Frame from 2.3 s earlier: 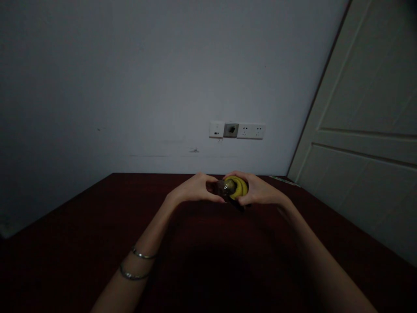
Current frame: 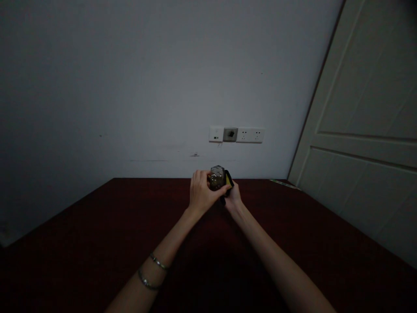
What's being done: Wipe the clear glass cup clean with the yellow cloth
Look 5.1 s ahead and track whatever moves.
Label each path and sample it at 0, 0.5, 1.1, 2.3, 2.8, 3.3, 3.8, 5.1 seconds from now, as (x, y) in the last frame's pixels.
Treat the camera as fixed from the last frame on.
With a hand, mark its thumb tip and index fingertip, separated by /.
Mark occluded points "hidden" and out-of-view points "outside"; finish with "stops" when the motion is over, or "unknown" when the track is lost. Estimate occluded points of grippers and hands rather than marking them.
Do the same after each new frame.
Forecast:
yellow cloth: (228, 183) (227, 183) (227, 181) (230, 175) (226, 179) (223, 185) (220, 175) (223, 182)
left hand: (227, 186)/(213, 176) (224, 186)/(214, 178) (220, 184)/(209, 179) (220, 181)/(210, 170) (224, 188)/(221, 179) (219, 191)/(216, 175) stops
right hand: (223, 176)/(218, 177) (223, 177)/(218, 178) (226, 167)/(221, 169) (227, 160)/(225, 155) (218, 164)/(215, 160) (216, 170)/(213, 163) (214, 173)/(211, 168) (219, 165)/(216, 163)

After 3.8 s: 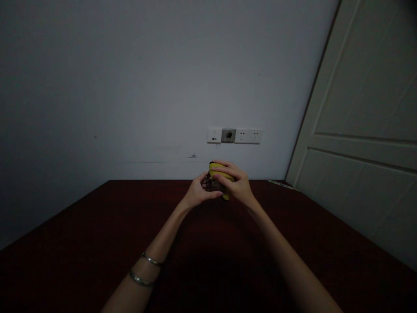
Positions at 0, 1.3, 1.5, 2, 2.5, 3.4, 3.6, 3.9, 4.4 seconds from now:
yellow cloth: (222, 177) (225, 184) (222, 182) (225, 184) (227, 185) (226, 182) stops
left hand: (223, 194)/(218, 175) (221, 195)/(218, 176) (217, 188)/(215, 173) (217, 195)/(215, 174) (220, 200)/(216, 174) (221, 195)/(216, 173) (221, 190)/(217, 172) (221, 191)/(217, 173) (222, 194)/(217, 172)
right hand: (216, 175)/(212, 169) (221, 166)/(217, 164) (218, 172)/(215, 167) (223, 165)/(218, 163) (220, 169)/(217, 165) (223, 168)/(219, 162) (222, 171)/(220, 164) (223, 166)/(220, 161) (220, 173)/(216, 168)

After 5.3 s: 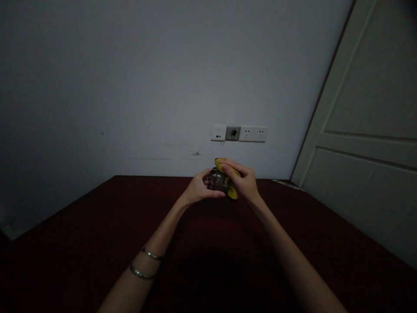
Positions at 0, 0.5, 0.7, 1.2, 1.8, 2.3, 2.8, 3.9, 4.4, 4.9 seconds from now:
clear glass cup: (218, 180) (218, 178) (213, 175) (213, 174) (213, 175) (213, 175) (220, 175) (210, 175) (213, 181) (216, 179)
yellow cloth: (229, 180) (230, 180) (226, 180) (227, 179) (226, 178) (225, 175) (233, 175) (220, 174) (224, 177) (228, 182)
left hand: (225, 196)/(221, 172) (223, 195)/(218, 171) (220, 189)/(217, 169) (218, 185)/(217, 173) (216, 184)/(217, 175) (217, 175)/(217, 182) (223, 191)/(220, 169) (222, 190)/(213, 161) (222, 193)/(213, 166) (224, 193)/(216, 164)
right hand: (223, 168)/(219, 163) (226, 166)/(221, 161) (224, 171)/(221, 165) (222, 171)/(219, 164) (225, 178)/(219, 158) (213, 188)/(218, 156) (222, 172)/(226, 157) (218, 180)/(211, 172) (219, 174)/(214, 166) (223, 167)/(221, 160)

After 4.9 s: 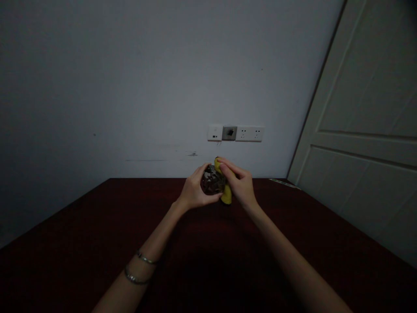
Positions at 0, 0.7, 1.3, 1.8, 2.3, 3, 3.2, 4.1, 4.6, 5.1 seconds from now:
yellow cloth: (225, 183) (221, 177) (223, 178) (223, 179) (227, 185) (227, 181) (221, 175) (226, 183) stops
left hand: (221, 194)/(212, 164) (214, 191)/(210, 164) (223, 195)/(212, 168) (221, 197)/(213, 171) (222, 201)/(216, 172) (224, 199)/(219, 167) (221, 196)/(218, 167) (224, 197)/(220, 171) stops
right hand: (220, 167)/(217, 161) (214, 176)/(209, 168) (220, 175)/(213, 166) (222, 177)/(215, 168) (226, 171)/(221, 164) (222, 173)/(216, 167) (217, 181)/(210, 175) (220, 173)/(214, 167) (221, 173)/(217, 167) (223, 177)/(218, 171)

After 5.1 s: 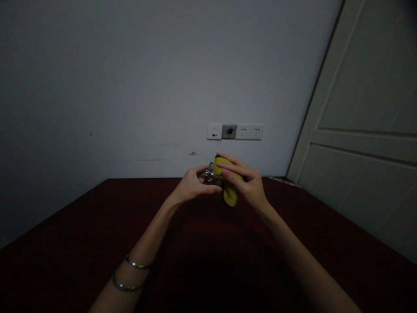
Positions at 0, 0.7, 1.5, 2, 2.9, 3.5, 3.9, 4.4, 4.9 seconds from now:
clear glass cup: (212, 175) (211, 176) (214, 177) (212, 175) (211, 178) (208, 183) (212, 186) (212, 182) (213, 180)
yellow cloth: (228, 181) (225, 175) (228, 176) (226, 179) (226, 180) (219, 178) (222, 181) (222, 179) (226, 181)
left hand: (222, 191)/(221, 171) (220, 175)/(218, 178) (224, 195)/(219, 172) (223, 194)/(215, 164) (222, 197)/(216, 163) (218, 197)/(218, 170) (220, 201)/(218, 172) (221, 196)/(216, 173) (222, 197)/(215, 172)
right hand: (223, 173)/(217, 166) (212, 193)/(217, 157) (217, 178)/(219, 158) (227, 170)/(221, 159) (220, 173)/(217, 164) (213, 182)/(209, 172) (215, 181)/(210, 172) (214, 179)/(208, 171) (219, 172)/(214, 164)

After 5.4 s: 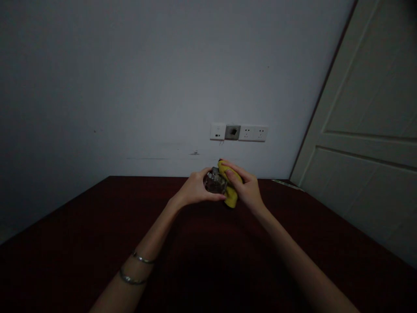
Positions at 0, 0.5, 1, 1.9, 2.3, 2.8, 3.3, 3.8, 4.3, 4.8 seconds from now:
clear glass cup: (215, 181) (209, 177) (207, 181) (215, 179) (216, 177) (220, 176) (225, 176) (224, 177) (220, 178) (221, 179)
yellow cloth: (229, 183) (221, 179) (218, 183) (233, 183) (233, 180) (235, 177) (242, 174) (240, 175) (237, 177) (236, 178)
left hand: (226, 198)/(219, 176) (222, 192)/(219, 174) (221, 195)/(217, 177) (226, 193)/(223, 175) (229, 185)/(226, 184) (233, 187)/(228, 187) (229, 213)/(226, 159) (233, 208)/(227, 160) (232, 206)/(224, 165) (228, 198)/(225, 162)
right hand: (226, 171)/(220, 165) (216, 184)/(210, 176) (216, 191)/(207, 185) (227, 177)/(220, 164) (220, 203)/(222, 158) (218, 195)/(227, 154) (225, 185)/(233, 150) (223, 183)/(228, 151) (231, 175)/(225, 156) (231, 164)/(223, 158)

